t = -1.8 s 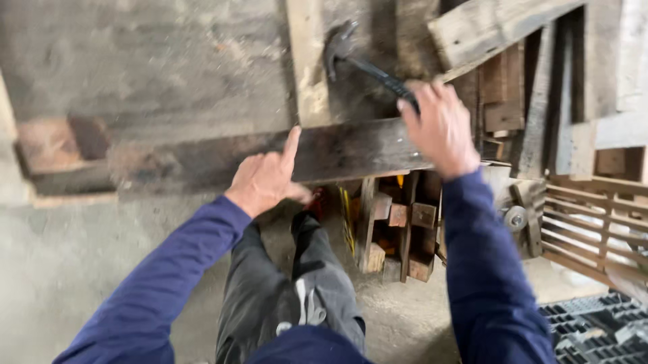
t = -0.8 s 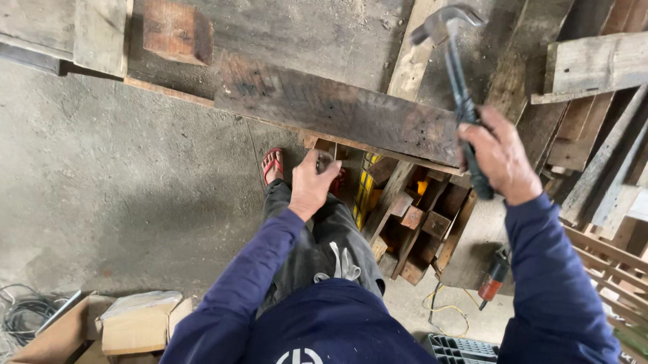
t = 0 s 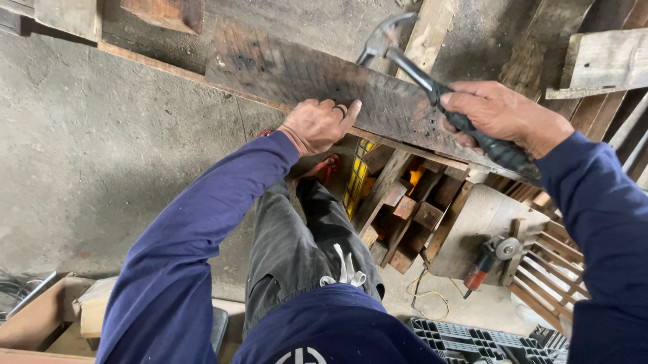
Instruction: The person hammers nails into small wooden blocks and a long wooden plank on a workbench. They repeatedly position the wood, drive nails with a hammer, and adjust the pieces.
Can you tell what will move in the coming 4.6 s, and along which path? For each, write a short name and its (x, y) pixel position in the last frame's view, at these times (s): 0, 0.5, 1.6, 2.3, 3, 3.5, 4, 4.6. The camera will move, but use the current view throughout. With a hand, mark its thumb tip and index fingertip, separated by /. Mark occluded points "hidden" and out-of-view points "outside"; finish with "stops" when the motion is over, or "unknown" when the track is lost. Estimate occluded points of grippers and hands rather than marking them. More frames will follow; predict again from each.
claw hammer with black handle: (437, 93) (440, 128) (382, 201) (380, 189) (440, 208) (547, 339) outside (462, 263)
long dark wooden plank: (349, 95) (375, 91) (375, 91) (375, 91) (369, 80) (364, 88) (366, 89) (370, 85)
bunch of dark nails: (320, 124) (313, 107) (390, 107) (386, 109) (372, 54) (368, 62) (358, 54) (374, 49)
left hand: (337, 124)/(356, 101) (324, 112)/(322, 103) (399, 116)/(400, 108) (393, 120)/(398, 109) (382, 51)/(379, 49) (379, 59)/(375, 58) (368, 53)/(368, 53) (379, 50)/(385, 44)
right hand: (445, 101)/(436, 107) (431, 171)/(440, 152) (351, 218)/(352, 225) (358, 210)/(359, 215) (396, 231)/(392, 223) (467, 326)/(479, 267) (464, 308)/(454, 261) (398, 224)/(392, 215)

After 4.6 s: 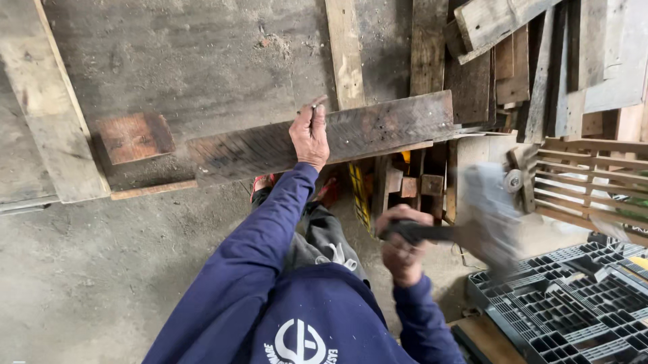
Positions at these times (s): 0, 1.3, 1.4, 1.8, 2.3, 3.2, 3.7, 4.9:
claw hammer with black handle: (451, 234) (368, 196) (371, 197) (473, 229) (540, 293) (373, 194) (349, 197) (550, 287)
long dark wooden plank: (324, 136) (326, 138) (326, 138) (324, 139) (325, 131) (342, 134) (324, 133) (321, 133)
bunch of dark nails: (314, 109) (325, 135) (329, 136) (295, 111) (289, 109) hidden hidden hidden
left hand: (318, 109)/(320, 102) (334, 139)/(335, 129) (336, 141)/(336, 129) (302, 110)/(296, 96) (294, 110)/(289, 105) (303, 131)/(279, 130) (290, 118)/(275, 126) (304, 99)/(285, 121)
right hand: (392, 228)/(386, 222) (360, 220)/(363, 226) (358, 222)/(362, 226) (401, 249)/(397, 232) (488, 276)/(460, 239) (362, 216)/(364, 221) (350, 222)/(351, 227) (433, 214)/(422, 206)

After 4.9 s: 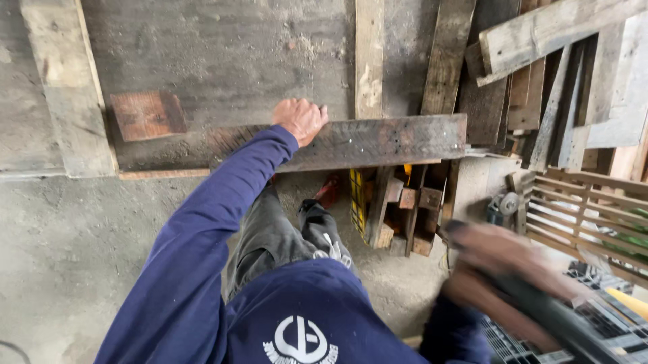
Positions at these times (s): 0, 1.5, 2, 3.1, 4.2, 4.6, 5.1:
claw hammer with black handle: (552, 313) (313, 79) (313, 93) stops
long dark wooden plank: (339, 144) (346, 155) (346, 155) (335, 155) (370, 154) (368, 151) (347, 158)
reddish wooden block: (148, 115) (148, 115) (173, 150) (221, 163) (234, 166) (246, 154) (232, 161)
left hand: (326, 108)/(304, 127) (152, 139)/(112, 123) (176, 180)/(147, 129) (225, 172)/(216, 129) (220, 193)/(215, 178) (217, 191)/(195, 155) (224, 207)/(209, 151)
right hand: (448, 235)/(437, 225) (323, 107)/(336, 84) (265, 195)/(256, 195) (278, 179)/(265, 187) (291, 184)/(281, 167) (285, 185)/(274, 170) (280, 182)/(269, 169)

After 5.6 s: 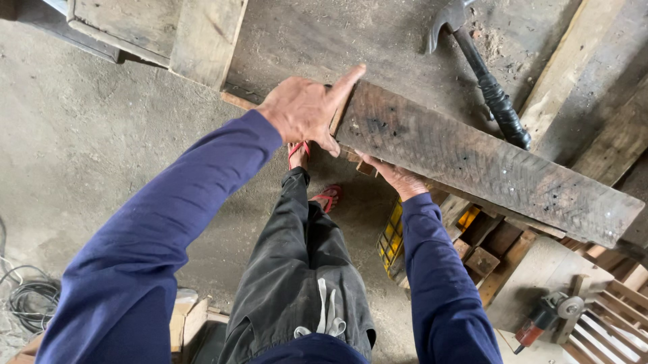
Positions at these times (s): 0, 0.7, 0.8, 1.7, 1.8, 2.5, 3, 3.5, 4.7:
claw hammer with black handle: (485, 77) (485, 77) (485, 77) (485, 77) (485, 77) (485, 77) (485, 77) (484, 66) (404, 198)
long dark wooden plank: (484, 166) (487, 161) (487, 161) (481, 163) (480, 164) (482, 162) (492, 153) stops
reddish wooden block: (341, 109) (346, 109) (346, 107) (342, 106) (343, 107) (345, 105) (351, 80) stops
bunch of dark nails: hidden hidden hidden hidden hidden hidden (313, 170) (334, 131) (367, 110)
left hand: (338, 159)/(355, 64) (338, 148)/(362, 61) (345, 151)/(347, 64) (342, 159)/(330, 127) (340, 152)/(329, 133) (338, 150)/(334, 124) (303, 144)/(317, 150) (324, 107)/(335, 97) (378, 119)/(380, 99)
right hand: (366, 159)/(375, 134) (380, 153)/(367, 143) (381, 156)/(365, 143) (368, 161)/(372, 143) (367, 164)/(374, 143) (370, 163)/(372, 142) (371, 171)/(393, 155) (488, 95)/(516, 73) (394, 234)/(394, 233)

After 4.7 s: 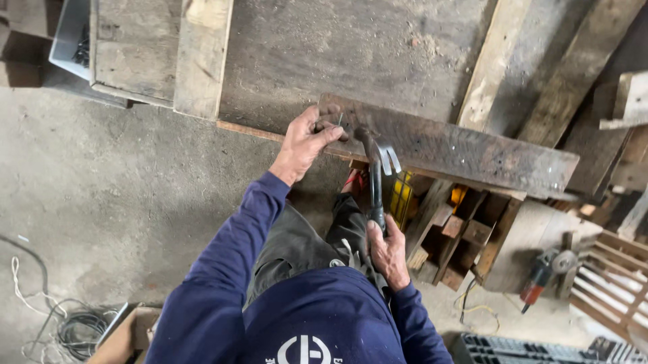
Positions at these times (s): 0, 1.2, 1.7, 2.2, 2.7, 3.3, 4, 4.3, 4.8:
claw hammer with black handle: (376, 192) (389, 198) (368, 192) (361, 218) (382, 177) (381, 210) (348, 164) (350, 162) (362, 209)
long dark wooden plank: (443, 150) (443, 150) (443, 150) (429, 137) (428, 136) (434, 137) (427, 135) stops
bunch of dark nails: (326, 125) (341, 126) (337, 126) (309, 89) (305, 88) hidden hidden hidden hidden
left hand: (336, 131)/(335, 115) (347, 132)/(351, 124) (346, 129)/(348, 123) (324, 77)/(310, 90) (329, 75)/(304, 95) (326, 101)/(313, 107) (320, 100)/(308, 102) (319, 102)/(312, 112) (317, 99)/(301, 75)
right hand: (369, 223)/(370, 223) (364, 226)/(367, 222) (362, 221)/(366, 222) (367, 245)/(381, 234) (408, 195)/(411, 168) (380, 232)/(383, 228) (335, 177)/(332, 181) (339, 180)/(333, 185) (350, 236)/(352, 241)

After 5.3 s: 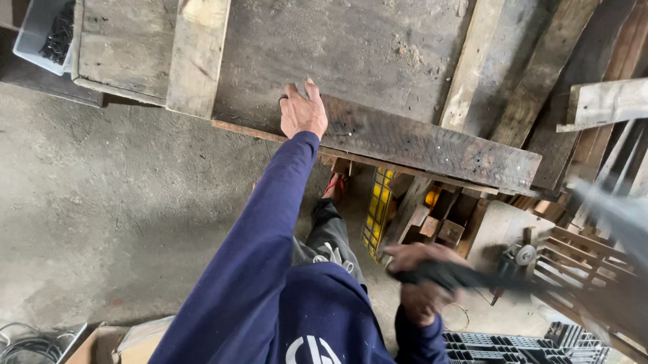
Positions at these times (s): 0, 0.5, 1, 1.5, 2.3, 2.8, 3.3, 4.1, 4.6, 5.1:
claw hammer with black handle: (516, 284) (547, 285) (561, 300) (407, 187) (367, 189) (382, 179) (441, 159) (354, 174) (361, 175) (373, 131)
left hand: (309, 79)/(292, 87) (305, 87)/(290, 90) (306, 89)/(300, 77) (300, 83)/(294, 91) (319, 110)/(317, 101) (316, 109)/(309, 95) (286, 104)/(273, 98) (281, 99)/(276, 96) (280, 98)/(275, 95) (263, 108)/(266, 107)
right hand: (441, 278)/(418, 261) (489, 279)/(476, 233) (504, 301)/(467, 249) (384, 211)/(382, 209) (361, 214)/(365, 216) (375, 212)/(372, 208) (403, 213)/(393, 199) (364, 191)/(366, 190) (361, 192)/(367, 194) (376, 164)/(394, 160)

